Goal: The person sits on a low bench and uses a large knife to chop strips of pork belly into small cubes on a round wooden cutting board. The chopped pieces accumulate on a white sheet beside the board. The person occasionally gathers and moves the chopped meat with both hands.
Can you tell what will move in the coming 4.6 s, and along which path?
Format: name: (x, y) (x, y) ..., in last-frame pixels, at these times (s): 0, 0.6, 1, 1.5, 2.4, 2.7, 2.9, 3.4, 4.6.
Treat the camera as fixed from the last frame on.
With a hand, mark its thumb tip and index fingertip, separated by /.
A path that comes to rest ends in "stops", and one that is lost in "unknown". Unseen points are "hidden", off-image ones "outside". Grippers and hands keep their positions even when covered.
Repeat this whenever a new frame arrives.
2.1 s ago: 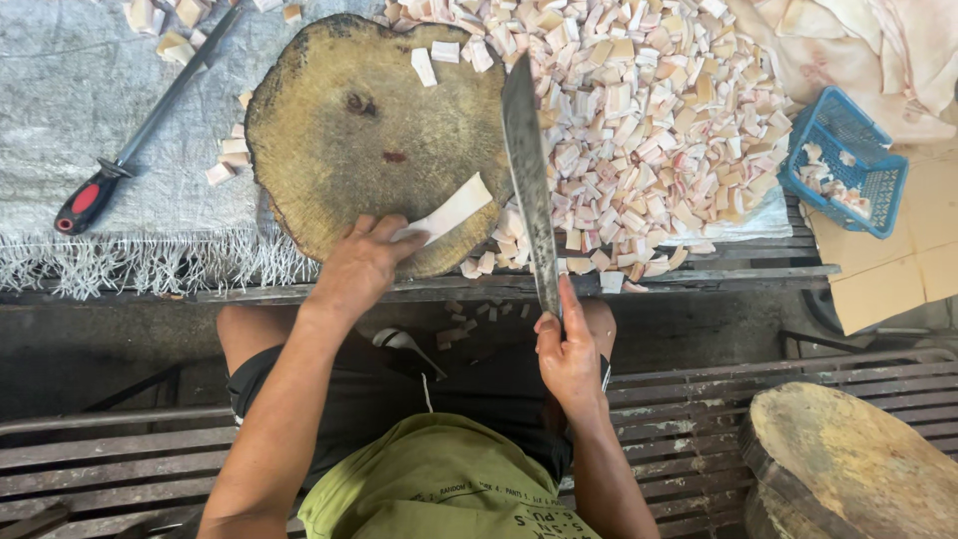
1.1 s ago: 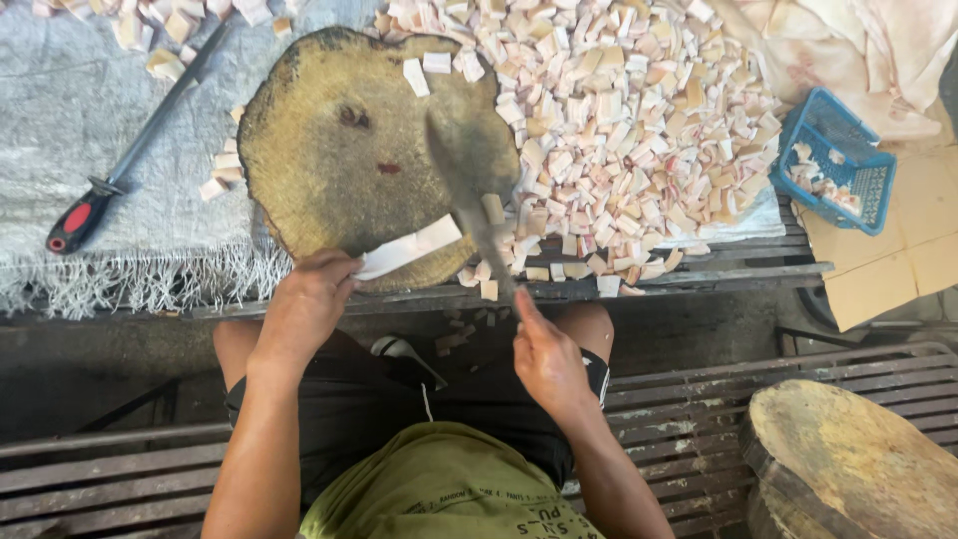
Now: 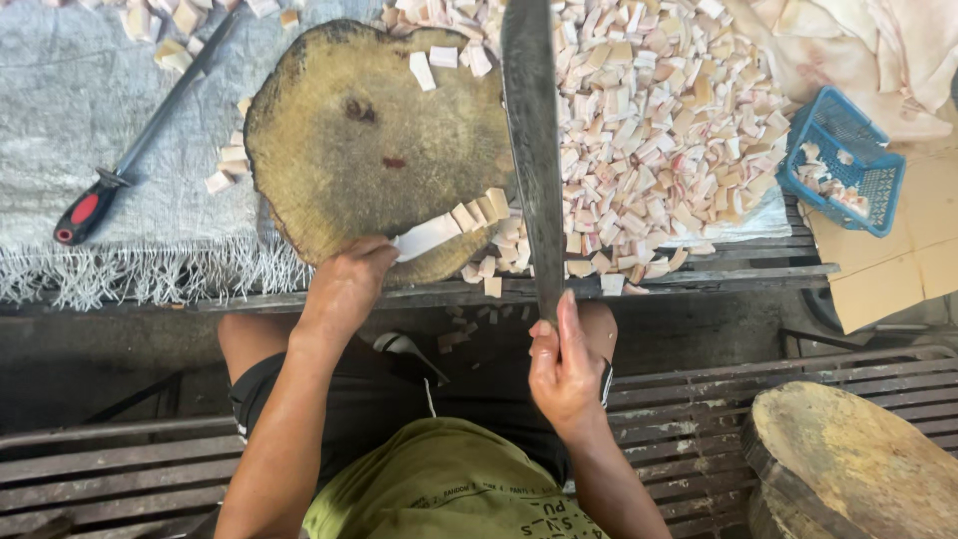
large knife with wooden handle: (537, 180) (441, 226) (476, 187) (430, 221) (569, 198) (418, 154) (404, 159) stops
left hand: (382, 265)/(393, 252) (391, 264)/(404, 249) (400, 260)/(411, 246) (396, 261)/(395, 256) (460, 261)/(438, 212) (467, 267)/(449, 229) (479, 320)/(491, 293) (537, 286)/(494, 233) (609, 24)/(589, 5)
right hand: (549, 333)/(570, 296) (501, 343)/(497, 297) (521, 336)/(533, 301) (499, 351)/(496, 305) (565, 271)/(585, 228) (443, 208)/(436, 178) (505, 247)/(508, 219) (477, 261)/(505, 219) (652, 170)/(648, 161)

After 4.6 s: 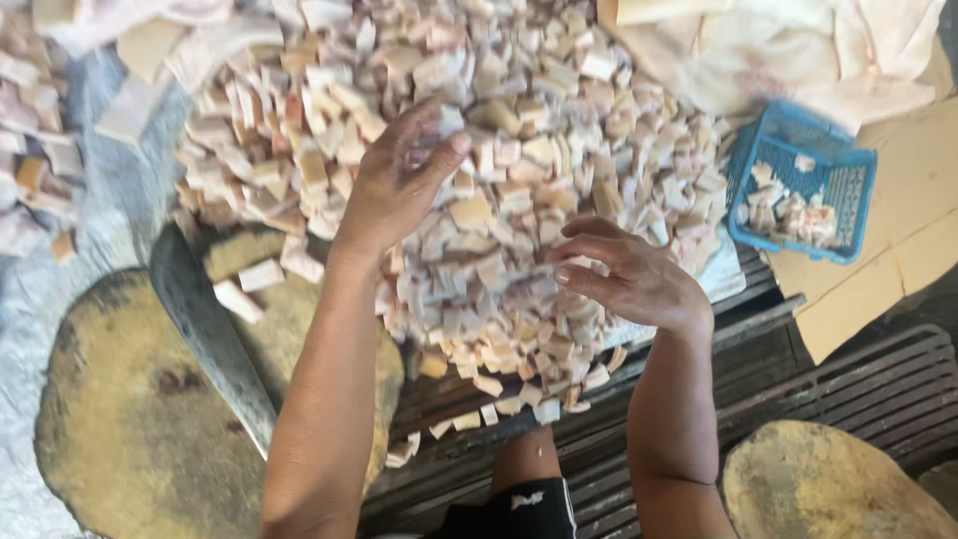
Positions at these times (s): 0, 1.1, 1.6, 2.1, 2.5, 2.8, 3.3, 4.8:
bunch of long pork strips: hidden hidden outside outside outside outside (269, 198) (9, 481)

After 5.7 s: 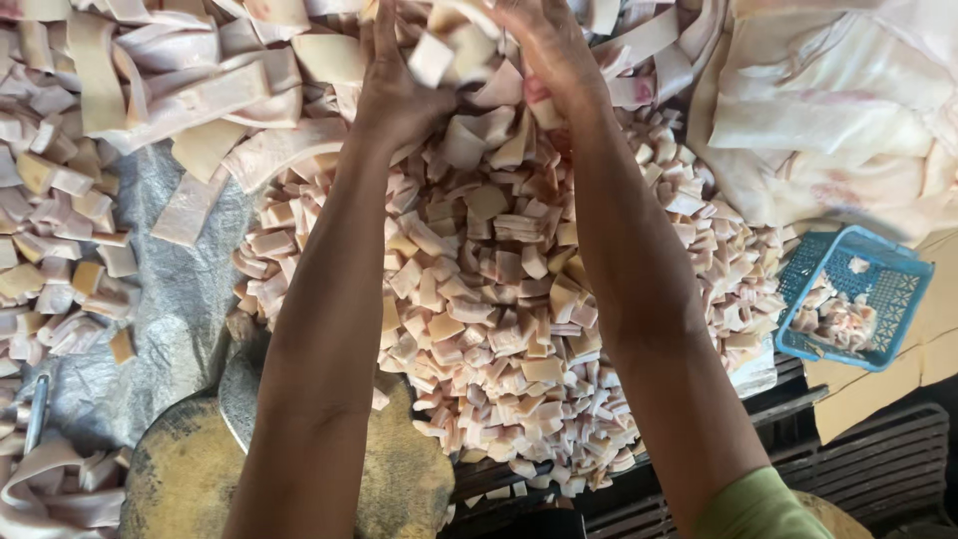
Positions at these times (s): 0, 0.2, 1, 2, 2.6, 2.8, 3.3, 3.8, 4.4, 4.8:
bunch of folded pork strips: (464, 60) (456, 82) (437, 186) (68, 436) (43, 480) stops
bunch of wide pork strips: hidden hidden hidden hidden hidden hidden (318, 89) (367, 83) (348, 132) (126, 432)
left hand: (480, 88)/outside (466, 82)/outside (446, 257)/(401, 129) (145, 473)/(22, 481) (378, 190)/(370, 136) (293, 197)/(242, 132) (270, 59)/(180, 36) outside (275, 106)/(249, 60) (71, 493)/(29, 461)
right hand: (481, 12)/outside (455, 27)/outside (459, 156)/(441, 58) (139, 461)/(107, 406) (456, 128)/(450, 77) unknown

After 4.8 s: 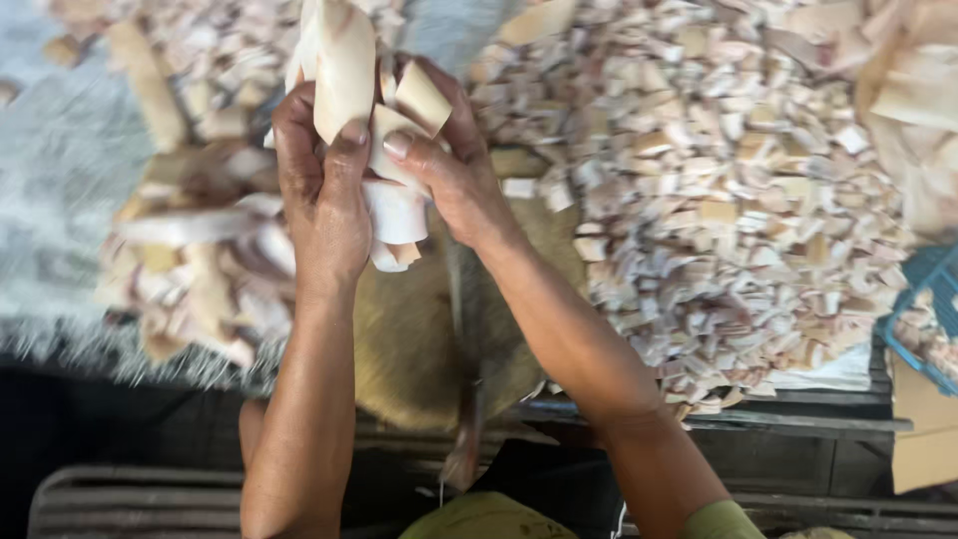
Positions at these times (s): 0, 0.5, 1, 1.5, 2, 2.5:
large knife with wooden handle: (464, 314) (464, 314) (464, 314) (492, 281) (508, 285) (474, 298)
bunch of wide pork strips: (374, 135) (236, 161) (230, 178) (250, 183) stops
left hand: (356, 129)/(334, 96) (241, 192)/(234, 149) (176, 278)/(168, 271) (177, 266)/(130, 257) (156, 274)/(108, 253) (176, 279)/(117, 252)
right hand: (400, 140)/(410, 62) (267, 204)/(248, 162) (263, 248)/(250, 212) (495, 328)/(542, 295) (534, 348)/(536, 323) (522, 349)/(492, 322)

